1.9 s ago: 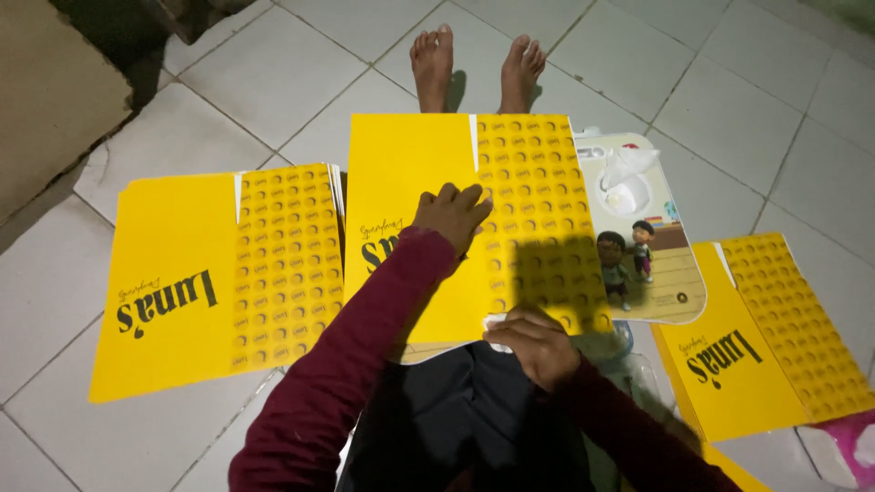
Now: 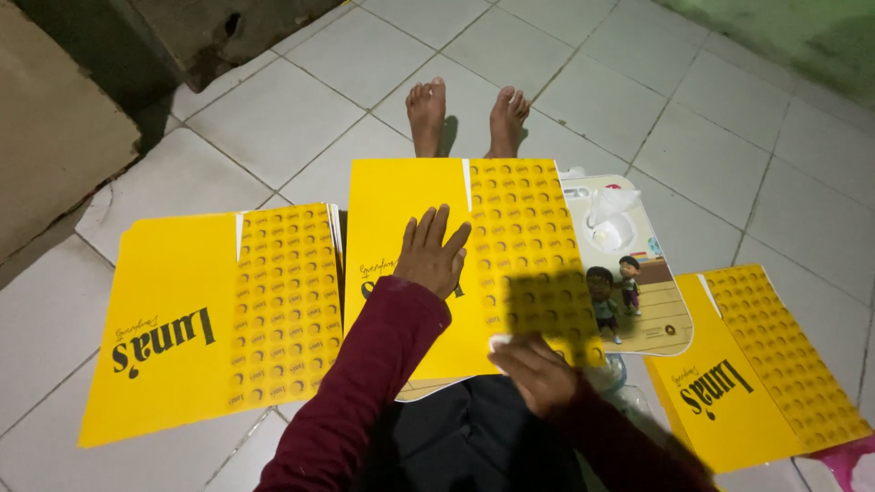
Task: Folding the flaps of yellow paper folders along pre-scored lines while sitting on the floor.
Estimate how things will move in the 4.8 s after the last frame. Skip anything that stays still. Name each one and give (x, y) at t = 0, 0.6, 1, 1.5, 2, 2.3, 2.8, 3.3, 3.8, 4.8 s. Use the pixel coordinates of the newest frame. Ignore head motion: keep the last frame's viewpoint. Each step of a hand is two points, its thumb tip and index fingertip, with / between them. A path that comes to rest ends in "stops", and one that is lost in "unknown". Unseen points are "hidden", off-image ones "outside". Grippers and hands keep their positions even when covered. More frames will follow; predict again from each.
yellow Luna's paper folder: (468, 265) (464, 261) (455, 261) (453, 258) (454, 258) (456, 253) (453, 258) stops
small white wad of cloth: (500, 347) (516, 342) (509, 338) (505, 335) (502, 336) (485, 322) (474, 297) (479, 314) (485, 331) (467, 232)
left hand: (460, 253)/(463, 225) (466, 260)/(459, 223) (466, 267)/(450, 225) (468, 273)/(454, 231) (481, 320)/(462, 260) (478, 317)/(465, 260) (461, 292)/(464, 258) (456, 287)/(465, 260) (452, 284)/(467, 260) (445, 249)/(454, 227)
right hand: (508, 368)/(492, 351) (514, 368)/(504, 354) (514, 369)/(502, 349) (506, 365)/(493, 349) (507, 367)/(489, 355) (489, 352)/(474, 338) (482, 315)/(471, 305) (491, 335)/(481, 315) (503, 356)/(472, 331) (475, 253)/(458, 249)

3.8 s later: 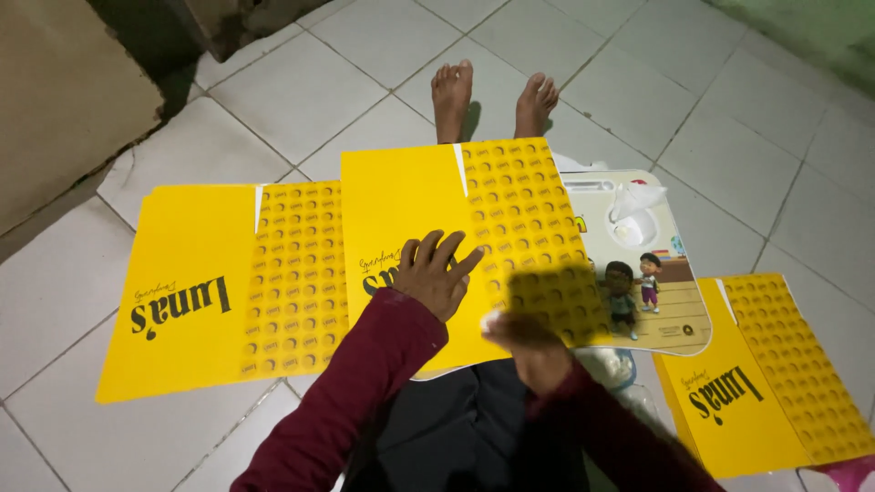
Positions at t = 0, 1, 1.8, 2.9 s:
small white wad of cloth: (492, 323) (481, 222) (478, 240) (475, 214)
left hand: (462, 273)/(479, 250) (458, 238)/(469, 215) (457, 237)/(471, 216) (455, 232)/(468, 210)
right hand: (509, 349)/(479, 322) (487, 244)/(470, 239) (486, 260)/(470, 254) (485, 234)/(468, 226)

